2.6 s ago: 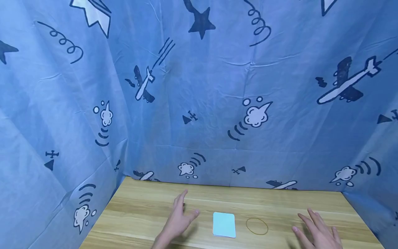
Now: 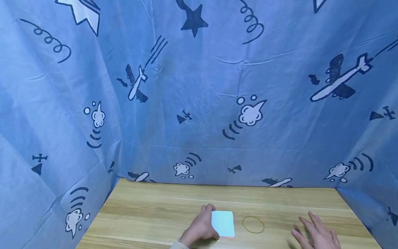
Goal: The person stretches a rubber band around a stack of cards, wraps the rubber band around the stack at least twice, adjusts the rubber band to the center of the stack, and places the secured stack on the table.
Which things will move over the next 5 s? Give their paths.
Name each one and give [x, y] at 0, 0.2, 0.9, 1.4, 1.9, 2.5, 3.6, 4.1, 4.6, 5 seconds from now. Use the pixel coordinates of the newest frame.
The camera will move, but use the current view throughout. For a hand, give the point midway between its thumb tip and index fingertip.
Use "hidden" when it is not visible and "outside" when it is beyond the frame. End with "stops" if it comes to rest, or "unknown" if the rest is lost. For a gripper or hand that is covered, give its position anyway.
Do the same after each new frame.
stack of light blue cards: [223, 224] [223, 224] [222, 224] [221, 223] [220, 221] [219, 217] [223, 218] [226, 223] stops
left hand: [224, 223] [224, 223] [223, 222] [225, 220] [218, 212] [218, 209] [221, 209] [223, 213] stops
right hand: [302, 224] [302, 225] [303, 229] [303, 229] [302, 229] [300, 227] [282, 218] [277, 216] [267, 210] [260, 213]

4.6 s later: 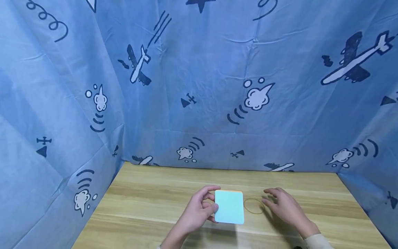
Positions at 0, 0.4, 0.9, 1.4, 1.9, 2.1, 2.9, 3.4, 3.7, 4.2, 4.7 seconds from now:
yellow rubber band: [254, 206] [254, 206] [252, 206] [250, 206] [243, 183] [252, 179] [258, 181] [255, 180] [252, 183] [243, 188] [234, 203]
right hand: [269, 195] [262, 198] [261, 201] [261, 199] [253, 176] [259, 168] [263, 173] [260, 172] [254, 175] [246, 186] [238, 201]

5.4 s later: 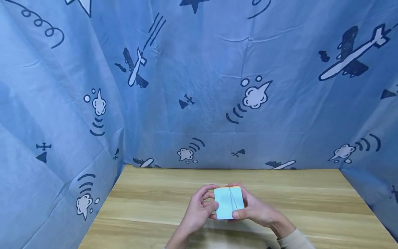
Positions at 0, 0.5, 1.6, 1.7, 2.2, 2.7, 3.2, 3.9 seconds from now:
stack of light blue cards: [229, 203] [224, 198] [216, 187] [217, 188] [216, 187] [218, 188] [220, 196] [222, 203]
yellow rubber band: [233, 201] [226, 198] [214, 197] [213, 197] [216, 195] [221, 194] [226, 198] [227, 203]
left hand: [226, 196] [220, 191] [212, 185] [212, 185] [212, 184] [214, 184] [218, 189] [220, 194]
right hand: [236, 201] [229, 196] [223, 214] [221, 217] [226, 211] [242, 201] [235, 193] [236, 193]

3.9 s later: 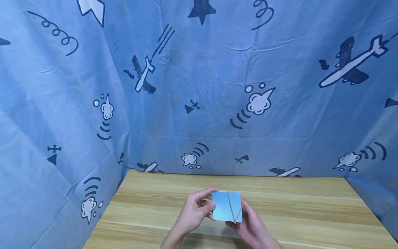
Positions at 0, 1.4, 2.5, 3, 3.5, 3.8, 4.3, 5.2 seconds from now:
left hand: [224, 198] [227, 198] [221, 194] [221, 192] [229, 193] [239, 200] [239, 203] [237, 206]
right hand: [240, 197] [243, 190] [239, 199] [240, 201] [242, 200] [239, 203] stops

